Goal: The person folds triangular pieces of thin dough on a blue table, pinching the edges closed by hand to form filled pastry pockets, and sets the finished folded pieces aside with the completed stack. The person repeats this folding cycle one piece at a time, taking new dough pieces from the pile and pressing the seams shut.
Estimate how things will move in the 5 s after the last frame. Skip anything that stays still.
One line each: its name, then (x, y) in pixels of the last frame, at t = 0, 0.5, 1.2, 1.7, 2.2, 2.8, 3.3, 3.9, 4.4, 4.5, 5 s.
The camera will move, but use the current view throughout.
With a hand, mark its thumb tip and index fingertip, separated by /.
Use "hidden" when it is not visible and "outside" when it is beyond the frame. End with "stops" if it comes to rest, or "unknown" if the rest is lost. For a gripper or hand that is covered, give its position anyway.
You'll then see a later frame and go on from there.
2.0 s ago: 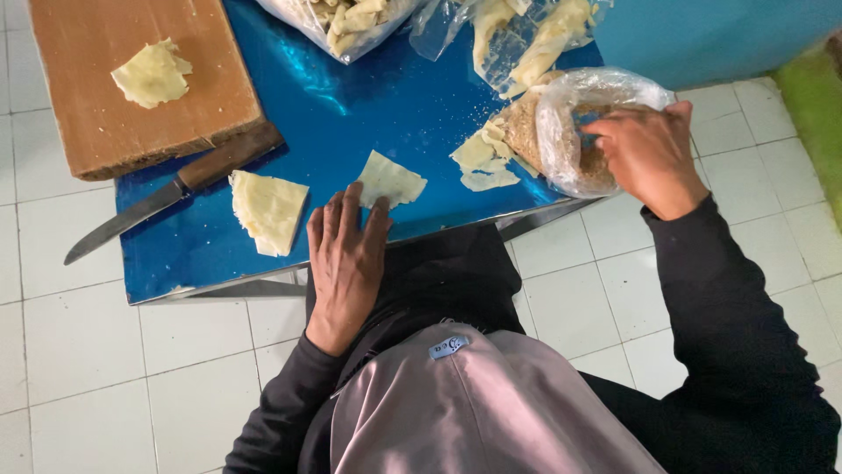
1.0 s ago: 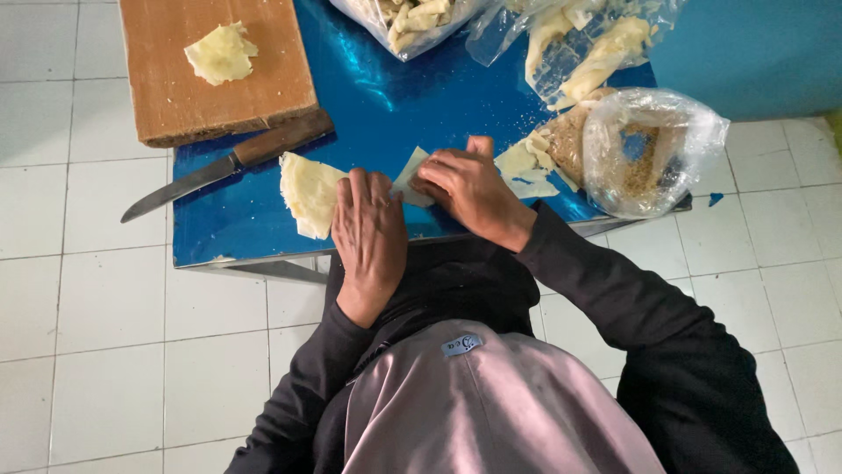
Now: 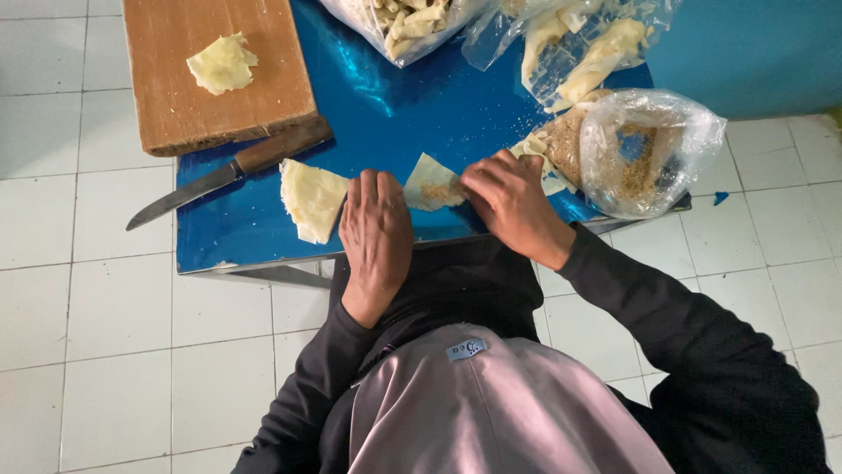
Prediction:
thin triangular dough wrapper: (433, 184) (436, 184) (438, 184) (434, 183) (435, 176) (432, 172) (432, 171) (432, 173) (431, 165) (432, 162) (426, 152)
left hand: (393, 198)/(392, 194) (404, 192)/(402, 186) (425, 189)/(427, 180) (439, 219)/(432, 190) (421, 180)/(424, 179) (428, 189)/(423, 187) (431, 188)/(427, 180) (423, 187)/(418, 170) (423, 179)/(423, 157) (422, 174)/(422, 153) (362, 171)/(338, 146)
right hand: (473, 196)/(464, 186) (463, 185)/(471, 181) (459, 183)/(462, 179) (457, 192)/(457, 185) (452, 184)/(444, 176) (440, 196)/(438, 188) (439, 189)/(444, 178) (441, 181)/(443, 169) (456, 173)/(443, 159) (456, 169)/(441, 153) (444, 163)/(432, 141)

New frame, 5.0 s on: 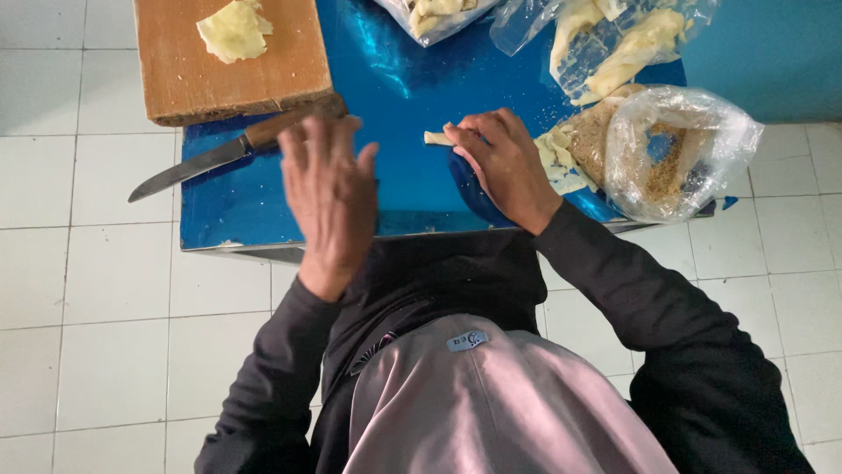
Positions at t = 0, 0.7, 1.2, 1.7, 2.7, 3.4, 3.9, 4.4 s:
thin triangular dough wrapper: (441, 138) (422, 106) (341, 29) (341, 29) (341, 29) hidden hidden hidden
thin triangular dough wrapper: hidden hidden hidden hidden (482, 125) (445, 168) stops
stack of dough wrappers: (330, 175) (341, 168) (393, 132) (395, 142) (336, 171) stops
large torn dough scrap: (553, 153) (553, 153) (553, 153) (553, 153) hidden (532, 159) (530, 159) (521, 163)
left hand: (373, 154)/(350, 126) (335, 157)/(304, 147) (365, 131)/(372, 113) (384, 142)/(378, 129) (315, 142)/(296, 122) outside unknown
right hand: (458, 151)/(448, 127) (454, 89)/(432, 83) (397, 160)/(401, 124) (410, 139)/(409, 137) (479, 132)/(484, 127) (542, 160)/(534, 147) (566, 160)/(556, 144) (530, 155)/(532, 143)

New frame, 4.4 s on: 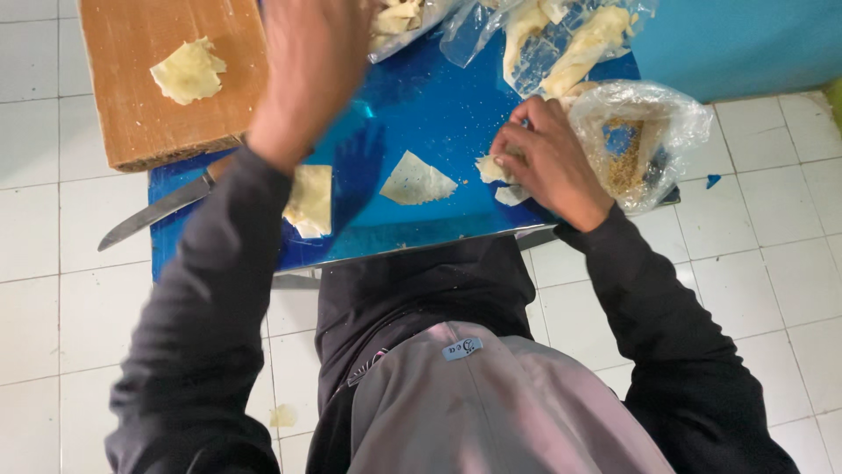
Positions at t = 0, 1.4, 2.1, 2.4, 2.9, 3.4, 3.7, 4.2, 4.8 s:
thin triangular dough wrapper: (416, 182) (413, 181) (407, 178) (396, 176) (396, 176) (423, 177) stops
large torn dough scrap: (491, 169) (424, 183) (409, 184) hidden hidden hidden hidden hidden hidden
small torn dough scrap: hidden (442, 213) (393, 224) (488, 161) stops
right hand: (500, 159)/(501, 147) (436, 186)/(417, 163) (427, 188)/(408, 175) (490, 123)/(471, 118) (547, 57)/(515, 56) (562, 54)/(516, 65) (554, 73)/(514, 79) (464, 160)/(415, 161) (458, 156)/(420, 146)

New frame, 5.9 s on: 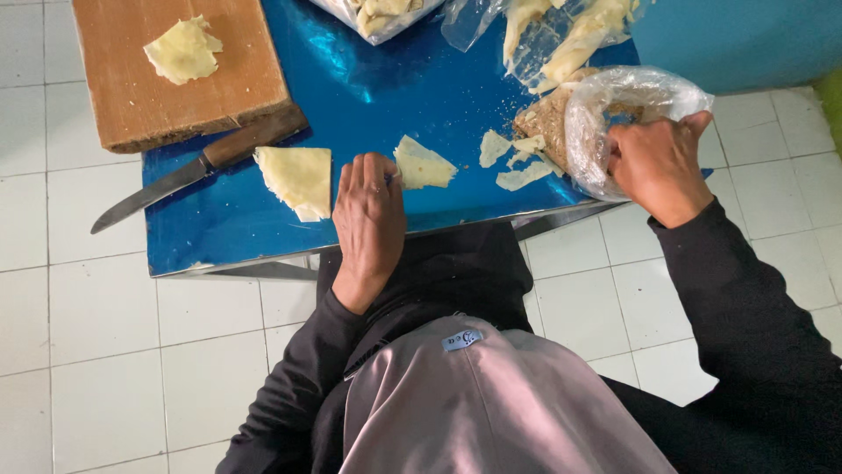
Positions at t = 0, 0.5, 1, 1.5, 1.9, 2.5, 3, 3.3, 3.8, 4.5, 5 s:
thin triangular dough wrapper: (421, 165) (421, 164) (423, 163) (425, 161) (428, 160) (418, 161) (419, 157) (413, 156) (418, 158) (416, 147) (412, 138)
left hand: (392, 178)/(388, 172) (395, 173)/(387, 155) (417, 184)/(409, 154) (416, 180)/(416, 156) (412, 174)/(412, 156) (421, 190)/(418, 167) (412, 157)/(412, 154) (415, 175)/(411, 163) (414, 155)/(407, 151) (407, 163)/(405, 142) (396, 140)/(399, 132)
right hand: (608, 156)/(615, 160) (518, 133)/(524, 136) (452, 179)/(430, 168) (469, 188)/(454, 180) (475, 195)/(454, 174) (441, 175)/(433, 162) (430, 166)/(426, 159) (425, 168)/(426, 161) (424, 157)/(429, 153) (426, 157)/(425, 141) (429, 142)/(418, 126)

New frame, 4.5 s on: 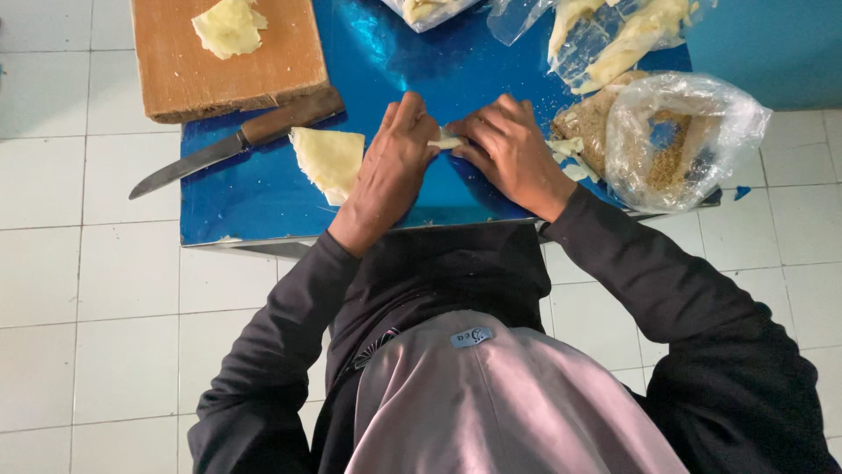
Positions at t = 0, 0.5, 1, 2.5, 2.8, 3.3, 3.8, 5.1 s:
thin triangular dough wrapper: hidden hidden hidden hidden hidden (416, 127) (439, 125) (448, 156)
stack of dough wrappers: (329, 161) (329, 161) (334, 165) (361, 139) (396, 120) (408, 139) (402, 148) (345, 157)
clear plastic bag of brown filling: (667, 140) (667, 140) (667, 140) (667, 140) (667, 140) (667, 140) (667, 140) (647, 141)
left hand: (436, 155)/(436, 133) (427, 131)/(431, 123) (323, 145)/(307, 123) (349, 131)/(326, 107) (366, 129)/(373, 109) (399, 141)/(388, 123) (389, 144)/(372, 126) (329, 155)/(309, 117)
right hand: (456, 151)/(456, 135) (460, 136)/(451, 119) (464, 138)/(446, 109) outside (407, 146)/(410, 123) (427, 135)/(429, 134) (473, 121)/(469, 124) (694, 111)/(708, 71)

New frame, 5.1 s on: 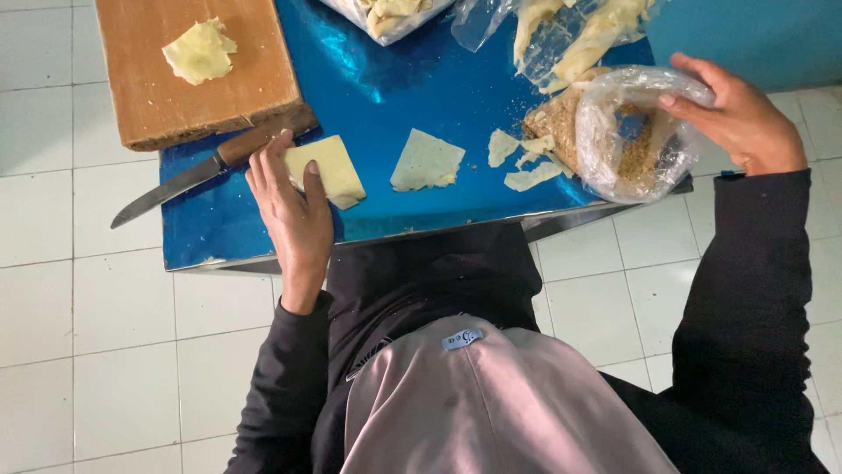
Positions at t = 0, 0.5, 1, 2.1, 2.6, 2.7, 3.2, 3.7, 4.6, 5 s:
left hand: (311, 170)/(288, 134) (314, 168)/(290, 133) (320, 166)/(291, 130) (329, 167)/(296, 127) (332, 170)/(300, 130) (331, 169)/(299, 129) (337, 171)/(303, 128) (346, 176)/(324, 139) (423, 210)/(412, 177) (422, 205)/(412, 176)
right hand: (666, 100)/(675, 61) (707, 67)/(707, 60) (698, 59)/(712, 29) (628, 107)/(621, 95) (634, 85)/(632, 72) (586, 80)/(579, 76) (587, 101)/(563, 95) (552, 111)/(503, 101) (474, 145)/(421, 133) (572, 66)/(533, 57)

